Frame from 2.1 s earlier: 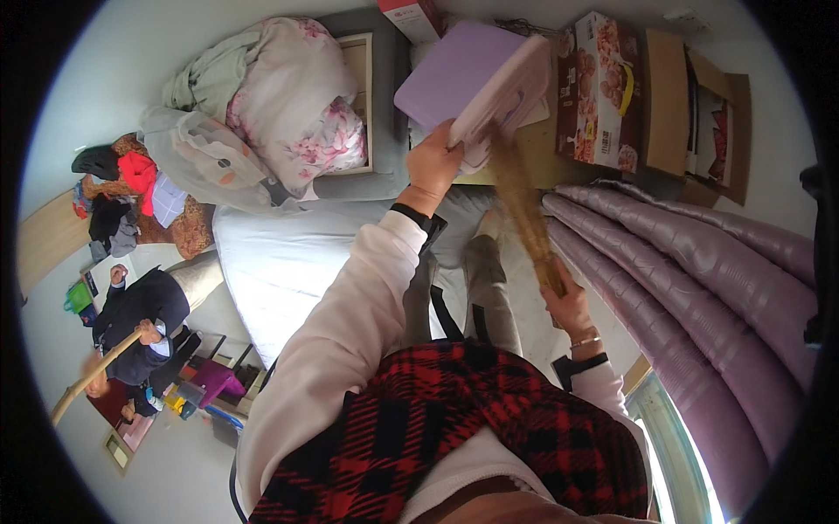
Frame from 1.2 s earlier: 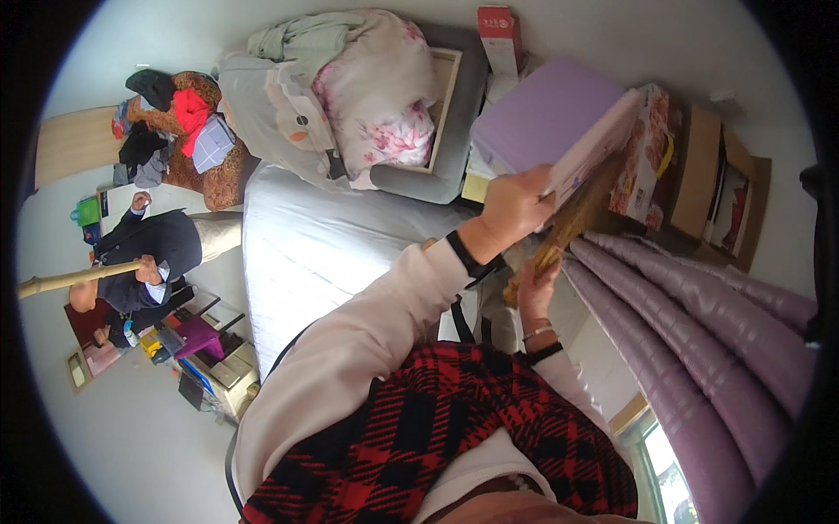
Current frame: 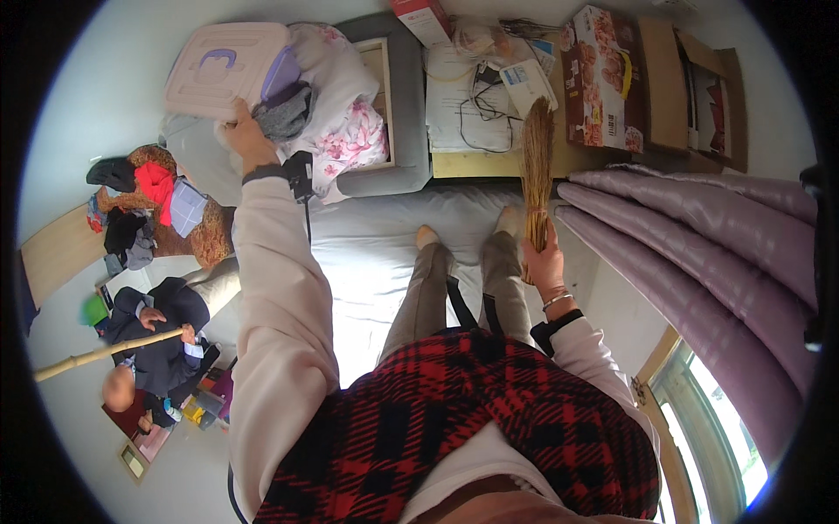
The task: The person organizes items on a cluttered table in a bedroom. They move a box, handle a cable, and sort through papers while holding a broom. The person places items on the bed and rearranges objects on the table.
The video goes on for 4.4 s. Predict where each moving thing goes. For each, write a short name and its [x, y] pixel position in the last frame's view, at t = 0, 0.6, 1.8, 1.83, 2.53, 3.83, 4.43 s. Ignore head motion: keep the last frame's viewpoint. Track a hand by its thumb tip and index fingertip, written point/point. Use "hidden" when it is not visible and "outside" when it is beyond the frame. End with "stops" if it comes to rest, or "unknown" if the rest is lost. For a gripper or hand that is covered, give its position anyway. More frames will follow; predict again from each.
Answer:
straw hand broom: [537, 181] [623, 108] [712, 186] [712, 185] [464, 125] [600, 92] [500, 35]
grey cleaning cloth: [285, 111] [406, 185] [412, 63] [413, 64] hidden hidden hidden
small red and white box: [422, 20] [422, 20] [433, 17] [433, 18] hidden [445, 147] [443, 202]
left hand: [240, 101]/[238, 104] [369, 145]/[370, 145] [426, 18]/[408, 17] [426, 21]/[403, 17] [436, 125]/[406, 94] [421, 168]/[399, 152] [426, 210]/[410, 189]
right hand: [522, 241]/[550, 218] [594, 186]/[616, 177] [663, 237]/[686, 241] [663, 235]/[686, 240] [543, 198]/[542, 156] [590, 173]/[591, 156] [559, 113]/[546, 100]

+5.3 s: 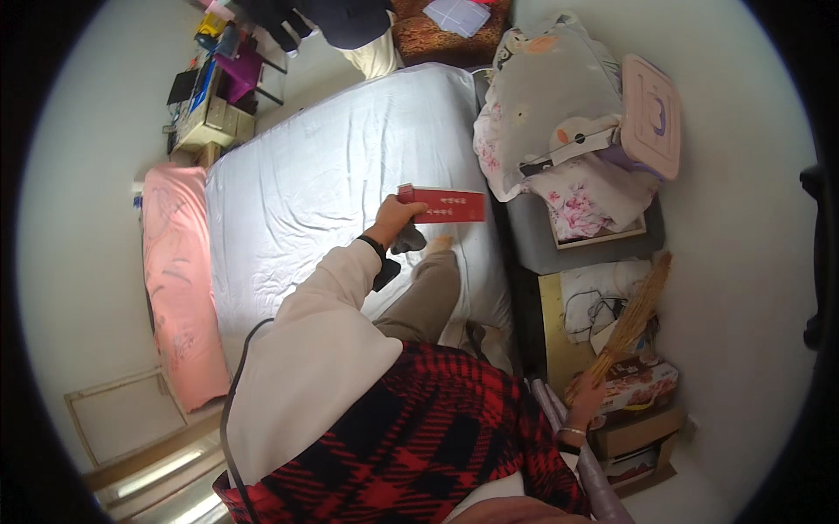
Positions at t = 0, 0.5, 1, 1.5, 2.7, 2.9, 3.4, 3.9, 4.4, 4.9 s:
straw hand broom: [632, 321] [498, 275] [456, 258] [461, 261] [477, 259] [509, 277] [616, 416] [586, 488] [537, 478] [625, 474]
grey cleaning cloth: [409, 238] [400, 202] [390, 181] [392, 191] [370, 241] [422, 218] [520, 276] [500, 314] [494, 291] [482, 290]
small red and white box: [443, 206] [408, 175] [390, 159] [390, 165] stops
left hand: [424, 205]/[409, 205] [402, 181]/[387, 183] [391, 167]/[374, 168] [389, 181]/[366, 180] [355, 247]/[345, 241] [401, 229]/[395, 226] [499, 281]/[487, 270] [484, 305]/[492, 296] [491, 268]/[493, 278] [501, 289]/[500, 291]
right hand: [588, 372]/[590, 367] [486, 344]/[503, 330] [455, 307]/[474, 296] [457, 310]/[476, 299] [468, 329]/[489, 317] [481, 345]/[502, 340] [558, 413]/[557, 414] [548, 469]/[544, 471] [499, 454]/[492, 465] [582, 470]/[581, 476]

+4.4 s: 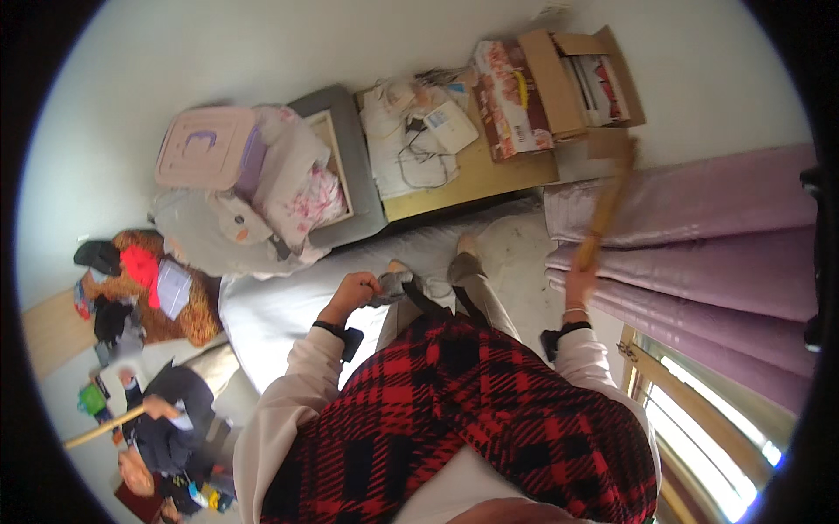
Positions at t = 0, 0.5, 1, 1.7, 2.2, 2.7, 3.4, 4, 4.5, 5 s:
straw hand broom: [607, 203] [601, 100] [535, 78] [675, 103] [677, 145] [675, 150] [683, 130] [696, 131] [695, 129] [675, 126]
grey cleaning cloth: [392, 288] [393, 299] [426, 295] [516, 182] [552, 138] [539, 141] [514, 143] [521, 129] [538, 126] [523, 113]
left hand: [370, 294]/[379, 291] [391, 280]/[394, 279] [433, 274]/[430, 273] [527, 156]/[518, 153] [558, 114]/[552, 112] [548, 115]/[543, 114] [515, 115]/[510, 110] [515, 100]/[510, 95] [521, 110]/[525, 95] [510, 100]/[511, 96]
right hand: [575, 253]/[591, 256] [592, 162]/[602, 157] [576, 133]/[570, 125] [652, 167]/[661, 156] [662, 225]/[681, 211] [664, 229]/[681, 211] [670, 212]/[683, 200] [676, 210]/[686, 201] [679, 203]/[688, 191] [669, 204]/[676, 191]

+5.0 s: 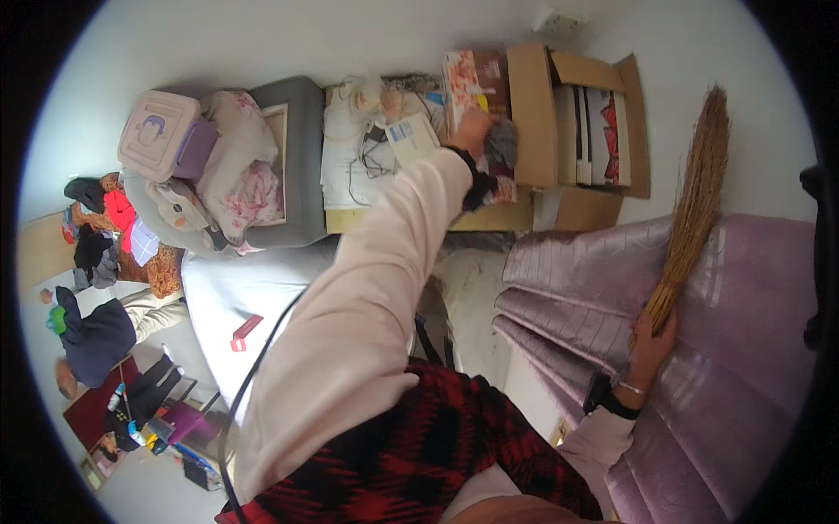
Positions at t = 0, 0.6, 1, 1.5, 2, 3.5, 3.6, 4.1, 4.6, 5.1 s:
straw hand broom: [691, 210] [693, 202] [607, 185] [575, 202] [576, 235] [398, 288] [443, 241] [431, 165] [431, 135] [303, 242]
grey cleaning cloth: [501, 144] [431, 206] [345, 244] [327, 217] [320, 213] [341, 323] [340, 323] [339, 324] [380, 240] [392, 252]
printed food carton with yellow handle: [478, 113] [421, 143] [329, 177] [340, 179] [343, 184] [353, 189] [353, 189] [353, 189] [370, 168] [380, 188]
left hand: [489, 126]/[492, 121] [431, 165]/[432, 163] [341, 209]/[340, 207] [317, 182]/[321, 186] [315, 182]/[321, 185] [338, 305]/[340, 303] [336, 305]/[338, 306] [339, 303]/[340, 303] [382, 203]/[381, 196] [420, 205]/[420, 188]
right hand: [648, 310]/[664, 294] [656, 295]/[673, 280] [588, 292]/[602, 276] [558, 298]/[576, 274] [542, 304]/[551, 283] [480, 303]/[474, 273] [490, 276]/[495, 244] [461, 225]/[477, 196] [482, 218]/[498, 170] [334, 242]/[326, 219]

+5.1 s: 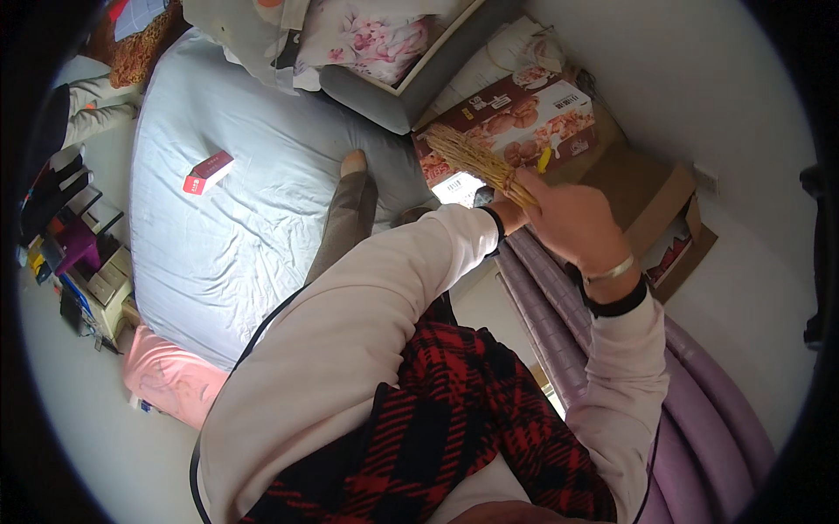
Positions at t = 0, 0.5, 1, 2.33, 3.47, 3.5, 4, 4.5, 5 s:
straw hand broom: [480, 165] [474, 158] [629, 102] [628, 236] [587, 232] [587, 231] [551, 219] [377, 141] [329, 169]
grey cleaning cloth: [484, 198] [486, 197] [489, 195] [470, 156] [281, 293] [274, 296] [262, 299] [271, 292] [237, 295]
printed food carton with yellow handle: [509, 138] [508, 131] [506, 134] [500, 105] [303, 207] [296, 208] [261, 245] [240, 247] [206, 266]
left hand: [543, 187]/[548, 174] [549, 196]/[551, 179] [537, 198]/[534, 186] [489, 125]/[483, 123] [276, 246]/[278, 242] [267, 254]/[268, 252] [253, 258]/[251, 260] [251, 275]/[254, 277] [213, 284]/[218, 287]
right hand: [535, 206]/[529, 173] [529, 193]/[521, 173] [642, 168]/[651, 153] [596, 288]/[614, 282] [567, 283]/[581, 274] [567, 284]/[580, 274] [532, 284]/[548, 274] [436, 224]/[461, 209] [387, 219]/[406, 199]

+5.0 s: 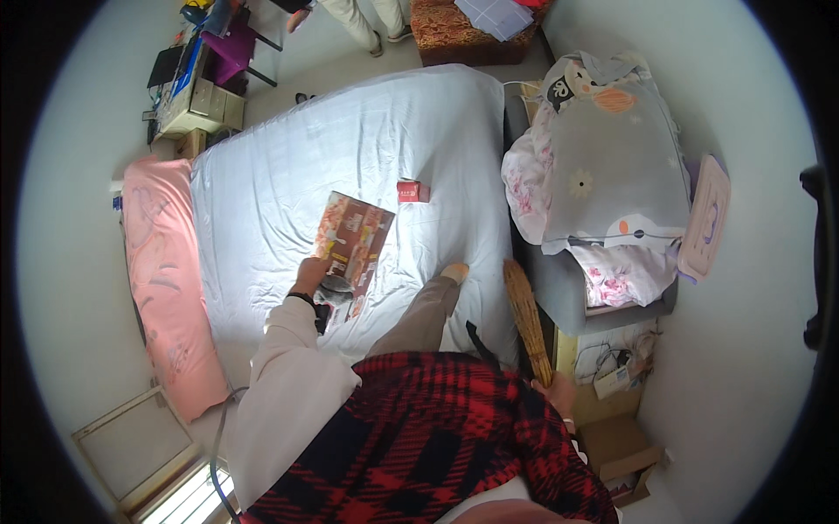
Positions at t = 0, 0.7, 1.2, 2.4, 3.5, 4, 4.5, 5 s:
straw hand broom: [527, 321] [511, 328] [496, 334] [600, 352] outside [639, 501] [641, 497] [640, 484]
grey cleaning cloth: [334, 290] [363, 216] [382, 215] [539, 388] [586, 453] stops
printed food carton with yellow handle: [350, 249] [368, 175] [379, 176] [415, 210] stops
left hand: [329, 260]/[324, 264] [351, 200]/[350, 200] [365, 202]/[363, 205] [549, 388]/[567, 370] [607, 456]/[604, 447] [607, 462]/[606, 452] [609, 461]/[606, 455] [606, 458]/[603, 448]
right hand: [534, 381]/[548, 379] [519, 380]/[536, 379] [505, 383]/[519, 383] [551, 373]/[550, 369] [538, 516]/outside [604, 486]/[602, 490] [600, 510]/[605, 517] [597, 497]/[598, 503]

